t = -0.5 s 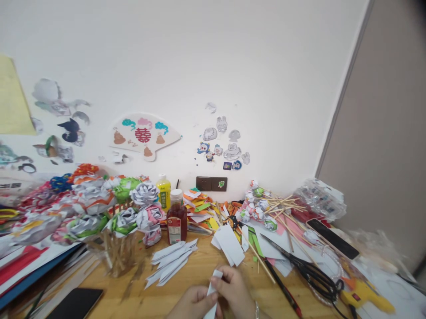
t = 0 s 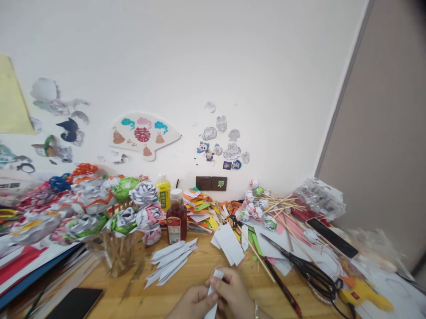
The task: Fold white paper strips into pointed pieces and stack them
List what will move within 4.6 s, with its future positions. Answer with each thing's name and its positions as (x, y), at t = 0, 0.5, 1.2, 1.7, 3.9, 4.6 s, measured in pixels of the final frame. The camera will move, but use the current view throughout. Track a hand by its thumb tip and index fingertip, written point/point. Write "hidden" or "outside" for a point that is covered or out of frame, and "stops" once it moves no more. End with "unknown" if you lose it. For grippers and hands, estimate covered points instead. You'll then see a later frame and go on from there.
white paper strip: (213, 295) (212, 295) (214, 295) (216, 289) (218, 293) (201, 264)
left hand: (221, 292)/(224, 317) (219, 295)/(222, 303) (218, 298)/(222, 303) (218, 290)/(220, 302) (220, 292)/(220, 311) (186, 252)/(191, 249)
right hand: (213, 278)/(212, 285) (218, 267)/(212, 279) (220, 262)/(216, 273) (224, 260)/(217, 266) (226, 261)/(220, 279) (219, 266)/(218, 267)

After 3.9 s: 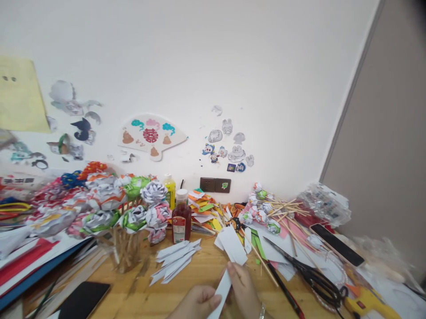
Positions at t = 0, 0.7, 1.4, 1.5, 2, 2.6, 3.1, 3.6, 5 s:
white paper strip: (222, 293) (205, 264) (202, 268) (203, 268) (204, 269) (207, 268) (210, 270) (211, 269) (215, 265)
left hand: (224, 292)/(223, 312) (191, 251)/(195, 249) (210, 268)/(209, 282) (210, 268)/(209, 282) (209, 267)/(208, 281) (213, 273)/(209, 283) (213, 275)/(213, 285) (214, 276)/(215, 282) (213, 291)/(216, 285)
right hand: (229, 262)/(223, 280) (222, 267)/(221, 268) (212, 292)/(209, 280) (211, 294)/(208, 284) (219, 282)/(213, 280) (215, 292)/(209, 292) (212, 297)/(207, 296) (213, 289)/(212, 285) (226, 267)/(228, 250)

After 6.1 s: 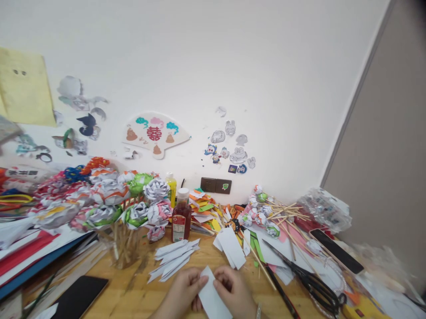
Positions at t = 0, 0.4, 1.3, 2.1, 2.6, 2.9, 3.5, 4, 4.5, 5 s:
white paper strip: (212, 297) (215, 296) (214, 299) (215, 305) (212, 307) (213, 308) (215, 307) (218, 308) (218, 309) (216, 312)
left hand: (210, 275)/(206, 291) (210, 274)/(207, 289) (208, 274)/(207, 289) (211, 275)/(207, 293) (212, 280)/(204, 292) (214, 277)/(205, 293) (212, 274)/(204, 288) (213, 283)/(209, 290) stops
right hand: (216, 282)/(213, 281) (215, 278)/(214, 279) (214, 279)/(209, 275) (215, 278)/(212, 282) (212, 283)/(213, 292) (213, 281)/(215, 297) stops

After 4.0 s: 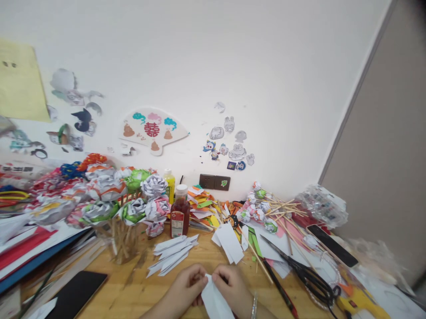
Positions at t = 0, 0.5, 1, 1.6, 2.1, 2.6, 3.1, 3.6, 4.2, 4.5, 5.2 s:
white paper strip: (216, 300) (216, 302) (214, 304) (214, 306) (211, 302) (206, 301) (201, 282) (201, 269) (210, 257) (212, 257) (213, 261)
left hand: (211, 277)/(207, 284) (210, 275)/(206, 287) (211, 278)/(207, 287) (212, 276)/(205, 288) (214, 277)/(203, 289) (209, 271)/(201, 287) (202, 259)/(196, 268) (201, 255)/(200, 251) (206, 263)/(203, 269) (210, 267)/(206, 272) (216, 279)/(207, 274)
right hand: (213, 275)/(213, 287) (212, 277)/(212, 287) (212, 280)/(212, 289) (212, 281)/(211, 291) (211, 278)/(214, 288) (211, 278)/(214, 289) (213, 279)/(211, 275) (215, 287)/(203, 290) (212, 279)/(206, 277) (213, 277)/(211, 274) (215, 278)/(213, 272)

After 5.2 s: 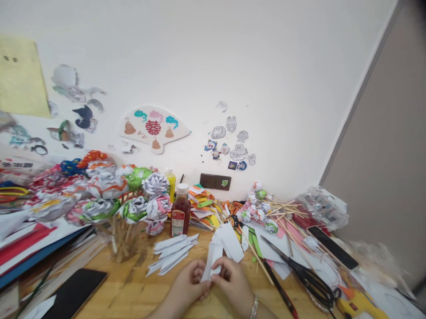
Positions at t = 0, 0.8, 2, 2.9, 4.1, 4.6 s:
white paper strip: (213, 261) (212, 261) (209, 262) (212, 291) (213, 292) (212, 296)
left hand: (216, 279)/(207, 274) (218, 280)/(207, 276) (196, 259)/(197, 258) (213, 274)/(205, 284) (210, 270)/(205, 281) (210, 269)/(206, 278)
right hand: (215, 278)/(212, 271) (215, 278)/(213, 273) (228, 260)/(227, 263) (215, 274)/(211, 271) (212, 273)/(211, 267) (215, 275)/(208, 276)

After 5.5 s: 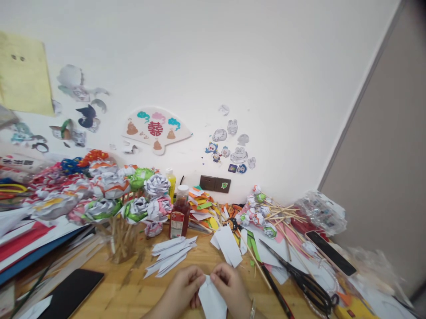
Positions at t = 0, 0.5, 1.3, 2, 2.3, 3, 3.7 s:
white paper strip: (212, 299) (212, 301) (212, 303) (211, 305) (210, 304) (210, 300) (206, 268)
left hand: (210, 273)/(203, 287) (209, 273)/(203, 285) (210, 277)/(205, 288) (212, 277)/(203, 293) (208, 275)/(201, 292) (208, 273)/(202, 285) (200, 259)/(194, 267)
right hand: (212, 275)/(212, 280) (211, 278)/(211, 281) (209, 278)/(211, 288) (210, 279)/(211, 290) (211, 277)/(211, 292) (211, 274)/(211, 288) (218, 263)/(214, 271)

